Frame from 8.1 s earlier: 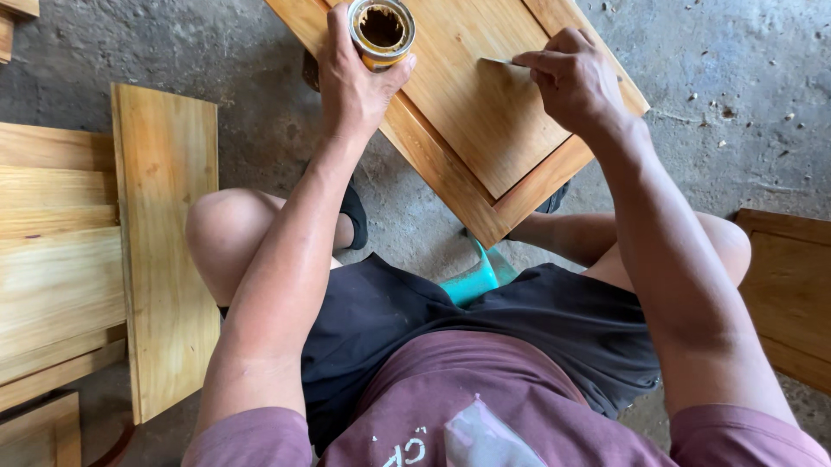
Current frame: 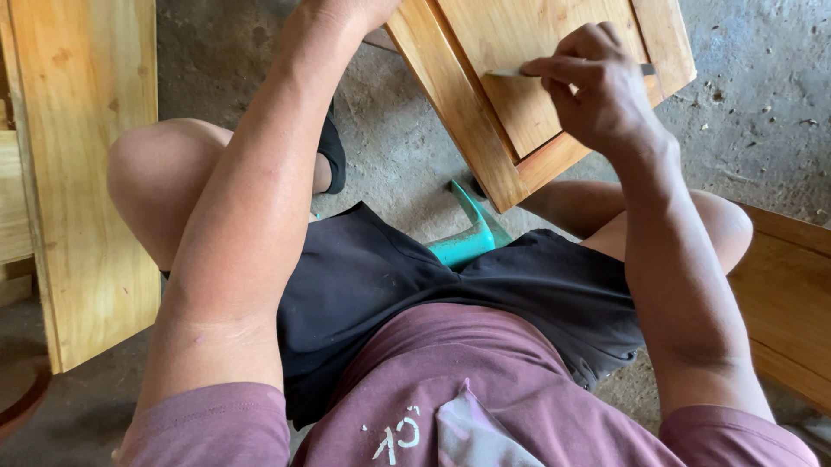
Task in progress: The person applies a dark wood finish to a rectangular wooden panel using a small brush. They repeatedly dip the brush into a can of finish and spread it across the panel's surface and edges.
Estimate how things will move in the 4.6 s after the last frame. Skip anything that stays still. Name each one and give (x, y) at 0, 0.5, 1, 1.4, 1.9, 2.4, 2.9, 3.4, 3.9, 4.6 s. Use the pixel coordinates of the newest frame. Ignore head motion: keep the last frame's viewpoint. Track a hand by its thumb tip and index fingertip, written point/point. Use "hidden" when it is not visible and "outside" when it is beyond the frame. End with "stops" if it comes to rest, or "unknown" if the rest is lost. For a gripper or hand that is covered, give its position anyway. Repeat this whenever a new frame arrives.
small open tin can: hidden hidden hidden outside outside outside (448, 29) (439, 35) stops
small knife-like applicator: (530, 73) (577, 21) (680, 53) (629, 92) (573, 134) (516, 163) (564, 117) (552, 102) (557, 96) (554, 90)
framed wooden door panel: (532, 65) (532, 65) (532, 65) (541, 52) (536, 69) (525, 61) (449, 70) stops
right hand: (545, 84)/(532, 81) (599, 45)/(581, 36) (701, 83)/(694, 76) (686, 43)/(683, 42) (585, 154)/(587, 150) (536, 175)/(540, 172) (579, 133)/(574, 119) (567, 121)/(561, 99) (580, 122)/(568, 110) (578, 116)/(568, 102)

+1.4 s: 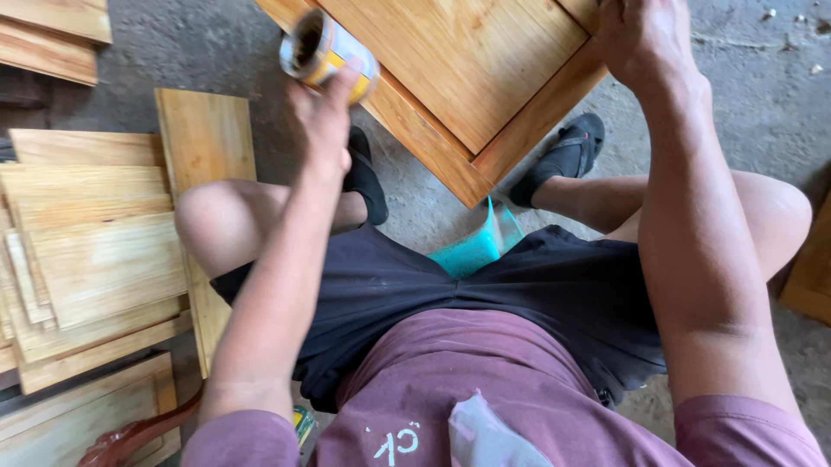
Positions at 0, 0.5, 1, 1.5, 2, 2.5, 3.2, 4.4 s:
small open tin can: (328, 57) (322, 34) (334, 60) (372, 72) (363, 79) (368, 81) stops
small knife-like applicator: (561, 70) (523, 123) (465, 164) (490, 113) (485, 102) (492, 95) (488, 90) (479, 95)
framed wooden door panel: (454, 65) (441, 81) (413, 79) (357, 111) stops
left hand: (356, 69)/(317, 40) (348, 63)/(315, 13) (368, 93)/(323, 54) (394, 100)/(342, 57) stops
right hand: (611, 6)/(612, 6) (539, 139)/(545, 135) (484, 170)/(491, 167) (508, 124)/(499, 113) (504, 114)/(490, 98) (520, 111)/(503, 104) (517, 107)/(503, 97) (504, 110)/(490, 102)

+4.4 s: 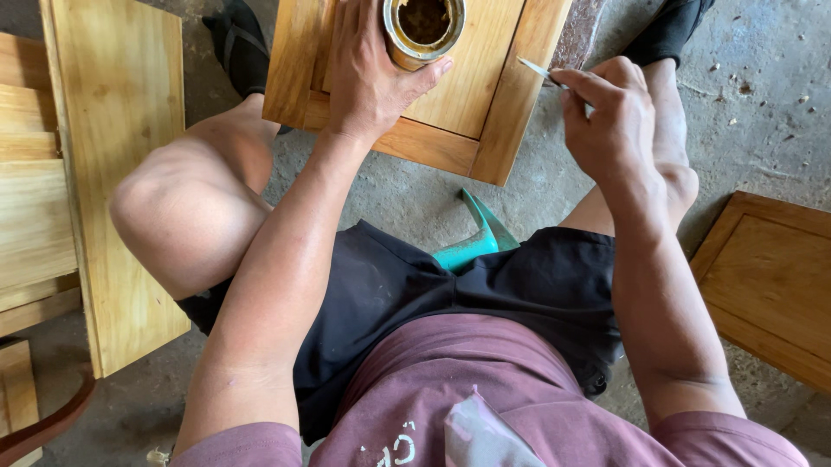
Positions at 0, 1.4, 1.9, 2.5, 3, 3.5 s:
small knife-like applicator: (543, 73) (489, 112) (475, 112) (479, 107) (465, 136) (481, 130)
right hand: (567, 96)/(554, 84) (493, 150)/(496, 120) (466, 155)/(477, 122) (471, 155)/(481, 121) (464, 174)/(469, 143) (481, 172)/(478, 143)

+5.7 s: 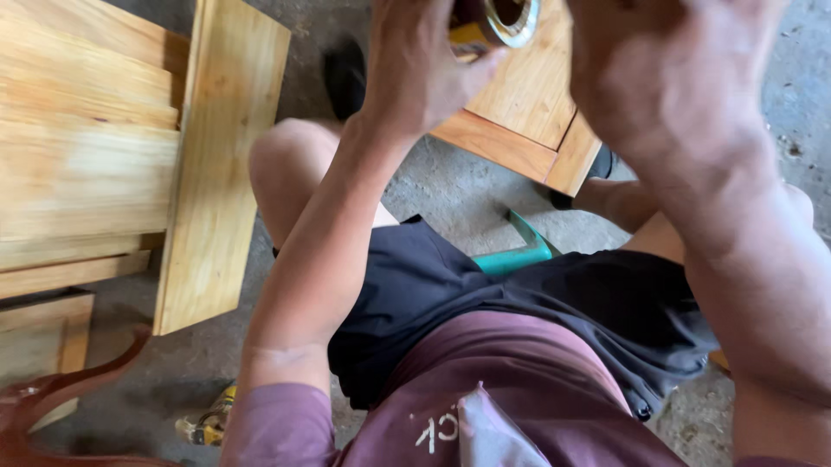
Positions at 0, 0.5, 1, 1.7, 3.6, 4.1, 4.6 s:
small knife-like applicator: hidden outside (533, 63) outside hidden hidden hidden
right hand: (644, 22)/(618, 19) (604, 11)/(599, 17) (561, 63)/(555, 59) outside outside unknown

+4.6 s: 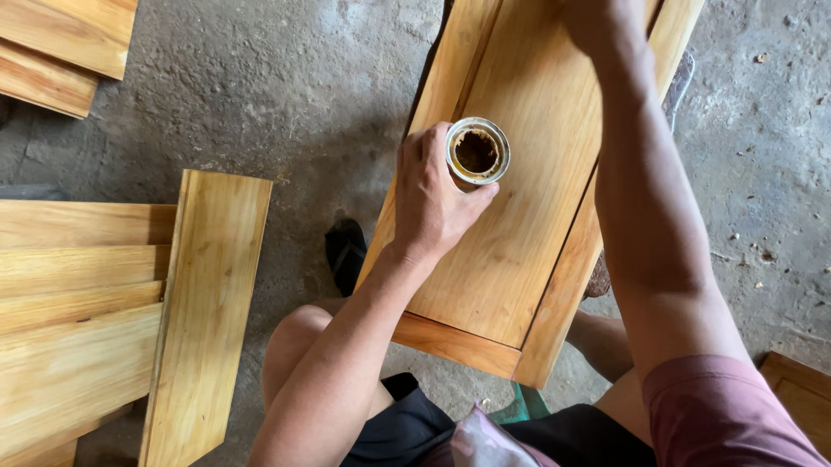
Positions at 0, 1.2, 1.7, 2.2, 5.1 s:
small open tin can: (476, 153) (487, 180) (472, 160) (471, 153) (531, 50)
small knife-like applicator: hidden (608, 135) (589, 80) (574, 35) hidden
left hand: (489, 183)/(455, 129) (504, 208)/(472, 162) (491, 186)/(452, 135) (488, 178)/(444, 121) (549, 78)/(510, 11)
right hand: outside (642, 139)/(636, 151) outside outside unknown

